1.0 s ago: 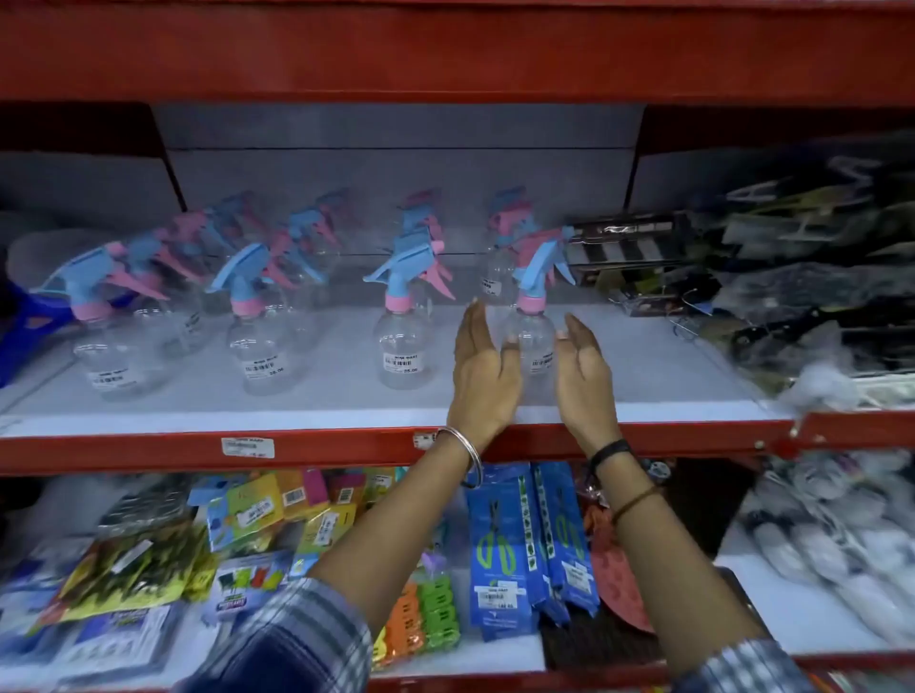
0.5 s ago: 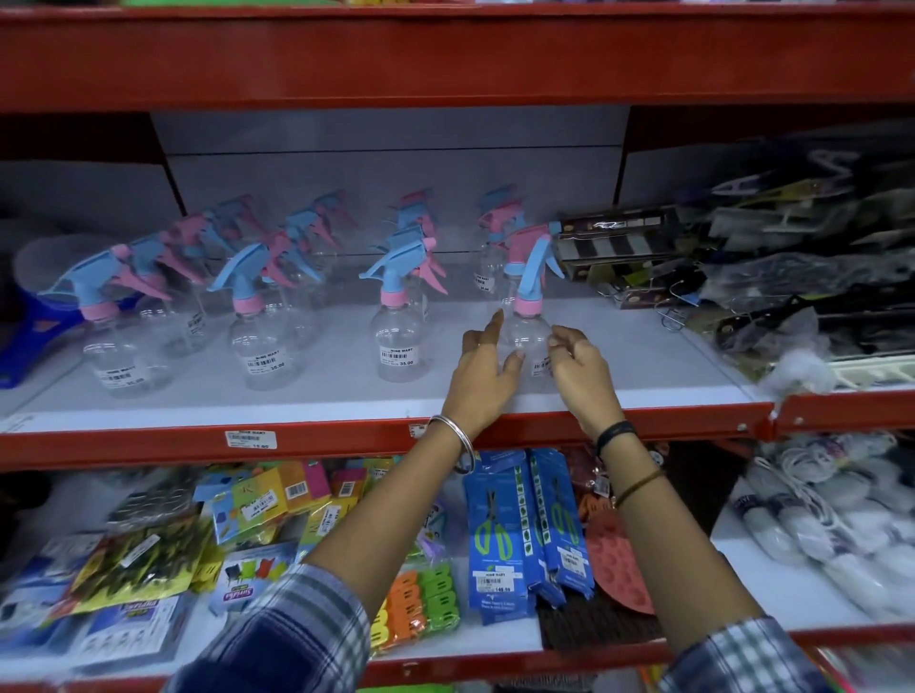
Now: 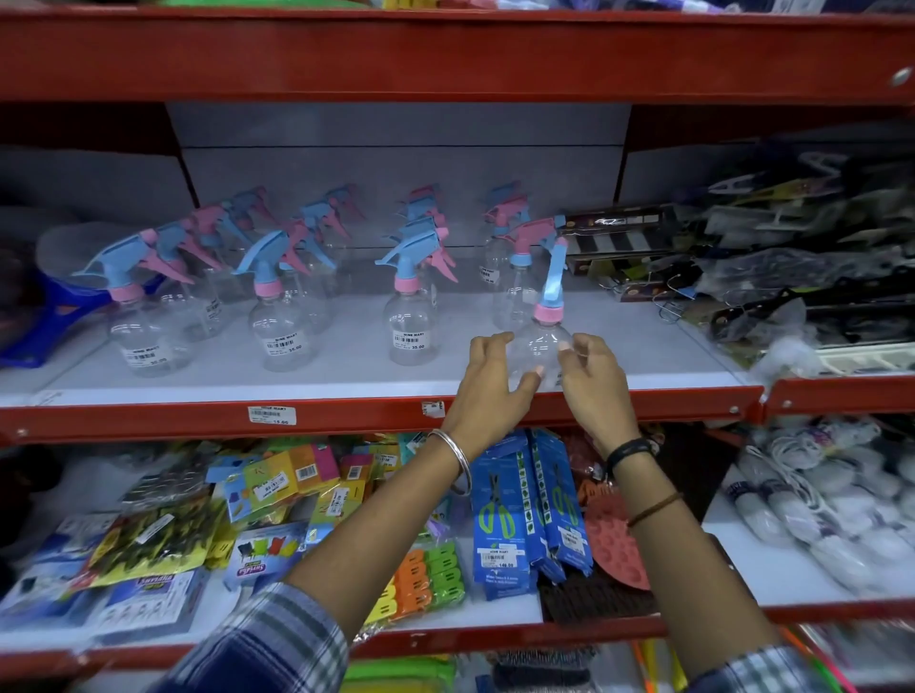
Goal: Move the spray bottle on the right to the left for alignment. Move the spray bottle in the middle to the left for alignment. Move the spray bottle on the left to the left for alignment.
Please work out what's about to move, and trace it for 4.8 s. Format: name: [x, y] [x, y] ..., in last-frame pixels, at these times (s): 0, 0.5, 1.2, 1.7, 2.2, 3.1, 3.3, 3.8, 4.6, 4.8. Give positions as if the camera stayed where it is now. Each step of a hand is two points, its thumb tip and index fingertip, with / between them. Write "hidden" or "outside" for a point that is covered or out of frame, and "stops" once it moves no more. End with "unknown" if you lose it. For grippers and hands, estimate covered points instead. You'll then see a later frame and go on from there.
clear spray bottle with blue and pink trigger: [409, 297] [409, 297] [405, 317] [398, 328] stops
clear spray bottle with blue and pink trigger: [273, 300] [273, 300] [273, 300] [273, 300] [270, 301] [244, 330] stops
clear spray bottle with blue and pink trigger: [134, 304] [134, 304] [134, 304] [134, 304] [134, 304] [134, 304] [134, 304] [136, 306] [99, 334] [80, 335]
left hand: [539, 365]/[514, 329] [380, 313]/[359, 296] [396, 351]/[381, 317] [331, 343]/[309, 317] [252, 322]/[238, 301] [206, 348]/[215, 325] [108, 329]/[108, 317] [106, 327]/[118, 307] [40, 349]/[63, 331] outside/[63, 355]
right hand: [564, 343]/[569, 333] [428, 314]/[432, 302] [420, 325]/[424, 334] [406, 333]/[420, 325] [273, 315]/[304, 307] [248, 339]/[291, 340] [146, 337]/[175, 329] [144, 321]/[165, 318] [98, 345]/[127, 353] [99, 335]/[102, 359]

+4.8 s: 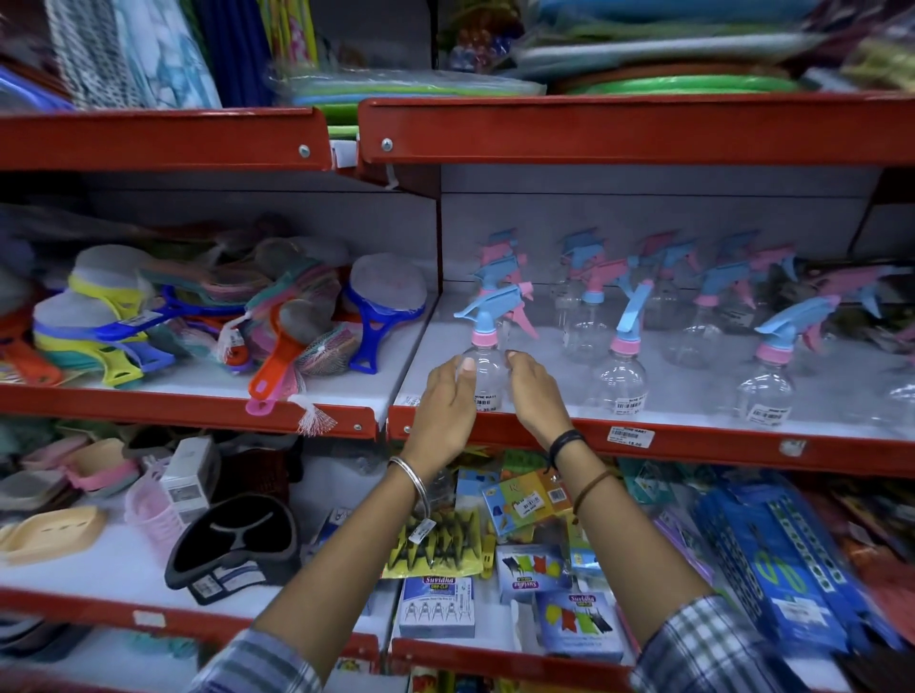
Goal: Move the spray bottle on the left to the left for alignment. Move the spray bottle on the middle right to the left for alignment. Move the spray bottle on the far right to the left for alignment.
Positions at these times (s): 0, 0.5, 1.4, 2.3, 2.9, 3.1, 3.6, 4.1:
left hand: [472, 358]/[479, 366] [473, 361]/[463, 352] [625, 364]/[610, 357] [749, 399]/[725, 372] [791, 370]/[761, 369] [793, 371]/[780, 380] outside/[908, 387] outside/[914, 379]
right hand: [515, 352]/[498, 372] [522, 359]/[519, 346] [680, 355]/[630, 364] [869, 383]/[809, 375] [870, 370]/[809, 385] [849, 379]/[799, 382] outside outside

